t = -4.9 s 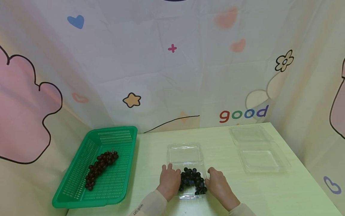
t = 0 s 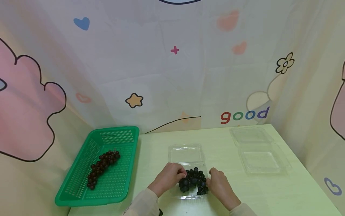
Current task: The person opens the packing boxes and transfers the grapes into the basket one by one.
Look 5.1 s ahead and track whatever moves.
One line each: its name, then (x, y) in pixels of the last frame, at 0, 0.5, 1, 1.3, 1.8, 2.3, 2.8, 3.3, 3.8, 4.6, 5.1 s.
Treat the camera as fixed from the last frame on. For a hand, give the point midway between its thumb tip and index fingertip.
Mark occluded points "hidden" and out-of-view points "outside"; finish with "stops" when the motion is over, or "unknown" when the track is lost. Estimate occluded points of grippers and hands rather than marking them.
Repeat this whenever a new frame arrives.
bunch of dark purple grapes: (193, 181) (196, 180) (195, 179) (195, 178) (193, 175) (191, 171) (188, 168) (182, 162) (172, 157) (151, 150) (141, 148)
left hand: (187, 172) (191, 167) (193, 164) (194, 162) (193, 159) (191, 155) (188, 151) (181, 144) (172, 139) (151, 133) (140, 131)

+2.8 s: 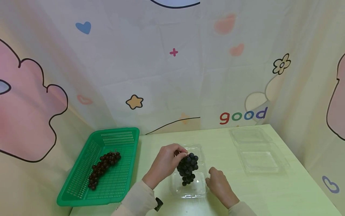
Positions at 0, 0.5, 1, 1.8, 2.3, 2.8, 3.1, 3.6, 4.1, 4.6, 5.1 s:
bunch of dark purple grapes: (188, 167) (181, 161) (172, 156) (151, 149) (141, 147) (132, 146) (123, 145) (111, 149) (106, 156) (104, 163) (103, 171)
left hand: (188, 151) (181, 144) (172, 139) (151, 133) (140, 131) (129, 130) (121, 128) (108, 131) (104, 139) (103, 147) (101, 155)

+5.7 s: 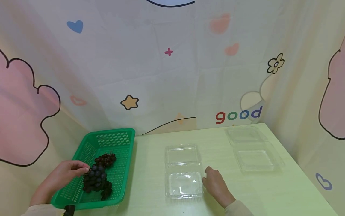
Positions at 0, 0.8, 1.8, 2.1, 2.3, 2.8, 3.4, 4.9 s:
bunch of dark purple grapes: (97, 179) (103, 176) (110, 170) (111, 170) (111, 170) (112, 169) (112, 169) (115, 167)
left hand: (98, 163) (105, 158) (110, 153) (111, 153) (112, 151) (113, 149) (114, 147) (119, 147)

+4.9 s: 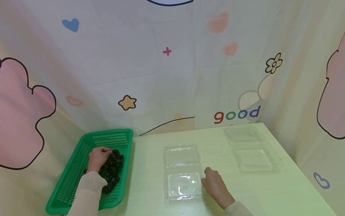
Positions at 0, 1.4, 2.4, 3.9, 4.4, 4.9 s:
left hand: (117, 148) (117, 151) (116, 151) (118, 150) (122, 150) (126, 151)

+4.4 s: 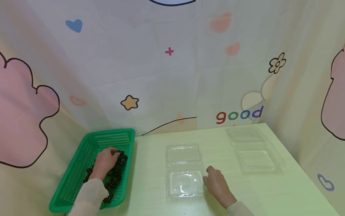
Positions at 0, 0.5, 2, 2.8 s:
clear plastic clamshell box: (185, 170) (186, 168) (187, 158) (187, 156)
left hand: (124, 149) (128, 150) (144, 160) unknown
right hand: (206, 170) (207, 168) (207, 158) unknown

